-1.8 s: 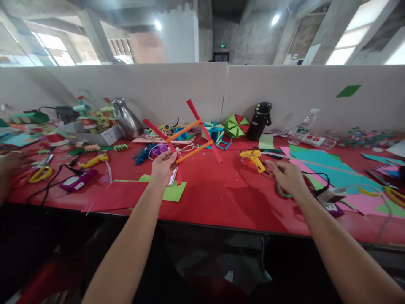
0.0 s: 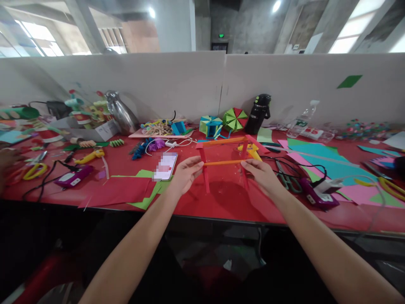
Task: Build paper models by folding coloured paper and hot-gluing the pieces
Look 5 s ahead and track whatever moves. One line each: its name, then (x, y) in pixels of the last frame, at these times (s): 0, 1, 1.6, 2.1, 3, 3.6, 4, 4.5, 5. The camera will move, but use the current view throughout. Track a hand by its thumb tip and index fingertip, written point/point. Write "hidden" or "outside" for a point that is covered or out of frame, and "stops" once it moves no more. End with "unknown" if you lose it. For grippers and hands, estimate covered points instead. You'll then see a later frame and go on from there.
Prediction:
red and orange paper frame: (225, 155) (224, 174) (222, 182) (224, 182) (225, 187) (225, 189) (226, 184) (218, 170) (220, 180)
left hand: (204, 164)/(200, 160) (207, 170)/(205, 166) (206, 167)/(205, 162) (208, 170)/(207, 161) (209, 169)/(208, 170) (208, 171)/(207, 171) (206, 166)/(207, 168) (198, 161)/(200, 162) (214, 168)/(214, 169)
right hand: (242, 162)/(241, 165) (238, 169)/(240, 170) (244, 165)/(239, 167) (241, 167)/(239, 167) (240, 169)/(241, 167) (240, 170)/(242, 166) (244, 162)/(241, 165) (247, 163)/(244, 169) (244, 165)/(243, 169)

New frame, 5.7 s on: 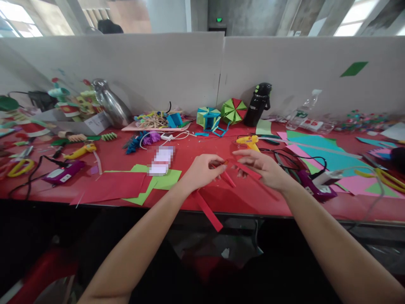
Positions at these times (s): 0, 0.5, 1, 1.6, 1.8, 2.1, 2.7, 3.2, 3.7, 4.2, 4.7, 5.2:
red and orange paper frame: (220, 182) (217, 185) (218, 202) (218, 200) (216, 199) (217, 203) (216, 197) (215, 201) (217, 176) (220, 173) stops
left hand: (229, 167)/(229, 166) (229, 172)/(230, 176) (233, 176)/(232, 177) (232, 176)/(229, 174) (231, 175)/(228, 169) (230, 176)/(226, 167) (231, 174)/(227, 168) (233, 179)/(230, 173) (199, 149)/(203, 163) (205, 158)/(205, 163) stops
right hand: (241, 168)/(232, 155) (235, 162)/(231, 163) (231, 163)/(232, 167) (234, 171)/(230, 171) (235, 177)/(229, 171) (236, 178)/(230, 173) (232, 173)/(230, 172) (232, 181)/(232, 178) (238, 165)/(239, 163) (240, 162)/(242, 161) (241, 163)/(242, 160) (241, 158)/(240, 160)

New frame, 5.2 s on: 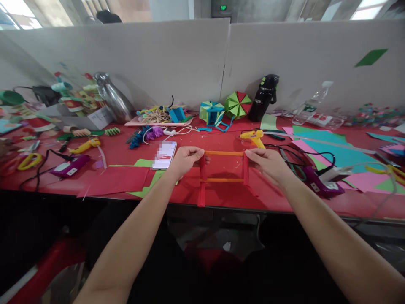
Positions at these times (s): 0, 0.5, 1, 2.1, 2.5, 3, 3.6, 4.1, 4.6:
left hand: (208, 151)/(207, 157) (210, 155)/(210, 160) (209, 157)/(209, 159) (209, 157)/(207, 160) (210, 157)/(207, 160) (202, 158)/(205, 153) (206, 162)/(205, 160) stops
right hand: (245, 153)/(244, 155) (242, 155)/(243, 162) (242, 157)/(243, 163) (241, 158)/(243, 162) (240, 159)/(242, 162) (243, 163)/(237, 155) (236, 162)/(238, 166) (234, 162)/(242, 168) (233, 165)/(239, 167)

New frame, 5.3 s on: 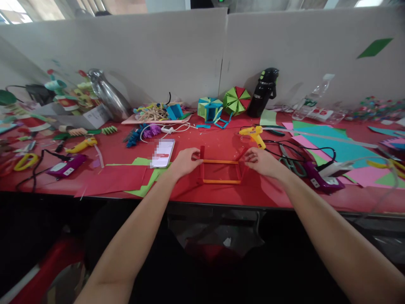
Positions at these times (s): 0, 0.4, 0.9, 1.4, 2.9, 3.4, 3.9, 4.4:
left hand: (201, 161)/(201, 156) (196, 190)/(203, 176) (206, 173)/(199, 176) (206, 169)/(201, 164) (206, 163)/(202, 152) (214, 175)/(208, 155) (205, 175)/(210, 168) (208, 172)/(206, 170)
right hand: (244, 165)/(245, 159) (247, 182)/(244, 174) (244, 176)/(241, 169) (256, 179)/(259, 162) (238, 158)/(237, 152) (239, 161)/(238, 151) (242, 154)/(245, 147) (249, 156)/(252, 148)

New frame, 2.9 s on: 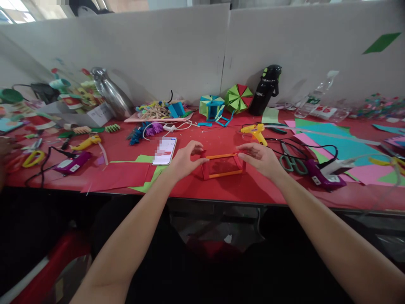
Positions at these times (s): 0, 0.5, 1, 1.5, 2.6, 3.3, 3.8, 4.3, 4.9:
red and orange paper frame: (223, 165) (222, 166) (224, 165) (224, 164) (214, 156) stops
green and red origami wheel: (239, 97) (239, 97) (239, 97) (239, 97) (239, 97) (239, 97) (239, 97) (233, 98) (223, 108)
left hand: (208, 160)/(204, 149) (215, 172)/(209, 152) (207, 172)/(211, 165) (209, 169)/(207, 167) (189, 149)/(190, 143) (196, 161)/(195, 159) (195, 160)/(195, 160) (187, 162)/(191, 161) (188, 145)/(188, 137)
right hand: (239, 155)/(238, 150) (240, 158)/(239, 148) (243, 151)/(246, 144) (250, 153)/(253, 145) (228, 184)/(224, 176) (240, 141)/(238, 139) (238, 97)/(240, 98) (241, 82)/(244, 83) (229, 90)/(232, 92)

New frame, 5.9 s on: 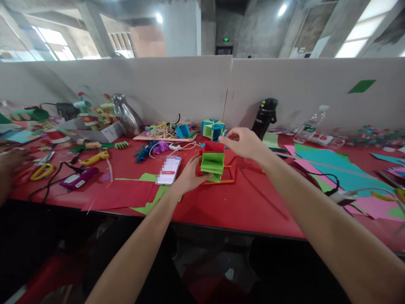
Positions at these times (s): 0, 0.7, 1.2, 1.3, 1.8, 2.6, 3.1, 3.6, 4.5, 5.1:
red and orange paper frame: (223, 177) (223, 177) (223, 177) (223, 177) (223, 177) (222, 180) (221, 181) stops
green and red origami wheel: (213, 160) (223, 163) (230, 159) (232, 155) (231, 152) (231, 153) (229, 157) stops
left hand: (212, 175)/(207, 155) (217, 184)/(213, 158) (205, 162)/(202, 153) (204, 157)/(201, 149) (211, 153)/(210, 145) (206, 170)/(207, 165) (203, 170)/(206, 167) (218, 199)/(206, 163) (218, 187)/(210, 171) (221, 192)/(206, 167)
right hand: (219, 139)/(226, 145) (237, 167)/(233, 154) (249, 150)/(247, 150) (255, 146)/(252, 144) (253, 147)/(247, 149) (231, 163)/(253, 137) (227, 166)/(249, 140) stops

